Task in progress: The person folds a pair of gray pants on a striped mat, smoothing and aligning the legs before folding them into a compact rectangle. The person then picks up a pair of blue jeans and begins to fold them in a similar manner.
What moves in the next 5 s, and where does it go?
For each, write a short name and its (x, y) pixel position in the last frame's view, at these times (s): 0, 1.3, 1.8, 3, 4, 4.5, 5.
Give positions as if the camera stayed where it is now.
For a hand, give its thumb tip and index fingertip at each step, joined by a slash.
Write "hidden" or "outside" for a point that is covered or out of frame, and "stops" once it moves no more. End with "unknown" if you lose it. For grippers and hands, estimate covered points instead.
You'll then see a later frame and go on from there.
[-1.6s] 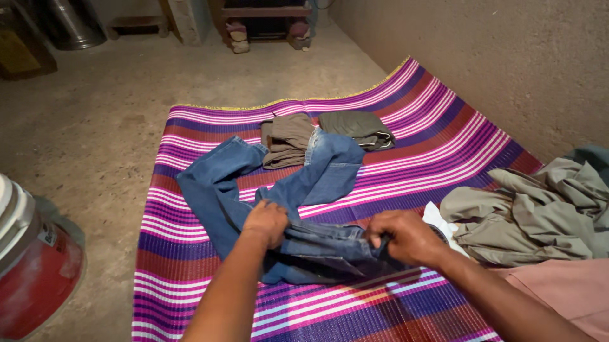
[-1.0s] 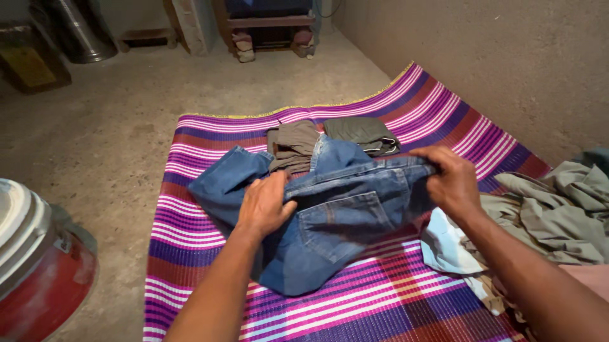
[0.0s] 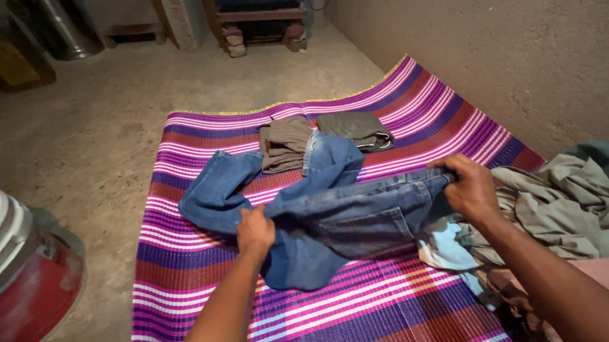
blue jeans: (319, 214) (310, 233) (308, 253) (318, 243) (306, 253) (310, 242) (304, 236)
left hand: (265, 220)/(262, 208) (284, 284)/(287, 264) (283, 253)/(274, 250) (286, 248)/(262, 245) (273, 245)/(259, 229) (321, 305)/(341, 266) (298, 269)/(305, 247)
right hand: (451, 184)/(433, 163) (450, 238)/(433, 226) (402, 255)/(394, 247) (297, 291)/(285, 285) (334, 313)/(327, 251) (381, 322)/(351, 262) (382, 283)/(370, 253)

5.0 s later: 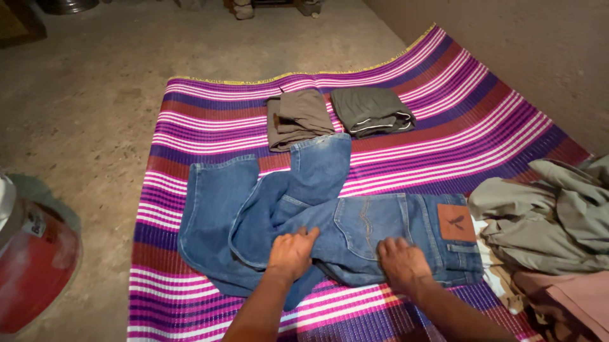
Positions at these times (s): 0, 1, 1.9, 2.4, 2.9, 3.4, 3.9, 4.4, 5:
blue jeans: (314, 220) (343, 215) (343, 209) (336, 213) (344, 214) (352, 217) (345, 230) (342, 234) (351, 231)
left hand: (305, 254)/(314, 232) (407, 224)/(396, 193) (298, 251)/(299, 239) (303, 258)/(300, 249) (278, 233)/(282, 224) (227, 205)/(225, 190) (203, 250)/(203, 254) (232, 249)/(230, 250) (309, 260)/(309, 257)
right hand: (395, 276)/(384, 242) (454, 179)/(449, 152) (347, 247)/(338, 246) (330, 276)/(325, 254) (348, 228)/(358, 221) (371, 218)/(372, 205) (371, 298)/(373, 290) (364, 262)/(362, 260) (402, 283)/(399, 274)

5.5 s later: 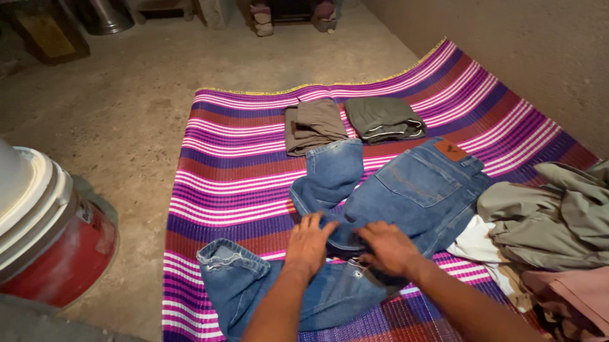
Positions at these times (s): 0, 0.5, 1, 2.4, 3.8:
blue jeans: (360, 223) (342, 230) (356, 219) (360, 215) (357, 224)
left hand: (320, 241)/(335, 221) (315, 239)/(316, 228) (283, 212)/(272, 197) (257, 199)/(256, 185) (288, 216)/(291, 211)
right hand: (364, 258)/(354, 232) (359, 244)/(355, 235) (390, 188)/(392, 180) (384, 152)/(380, 141) (291, 239)/(291, 210)

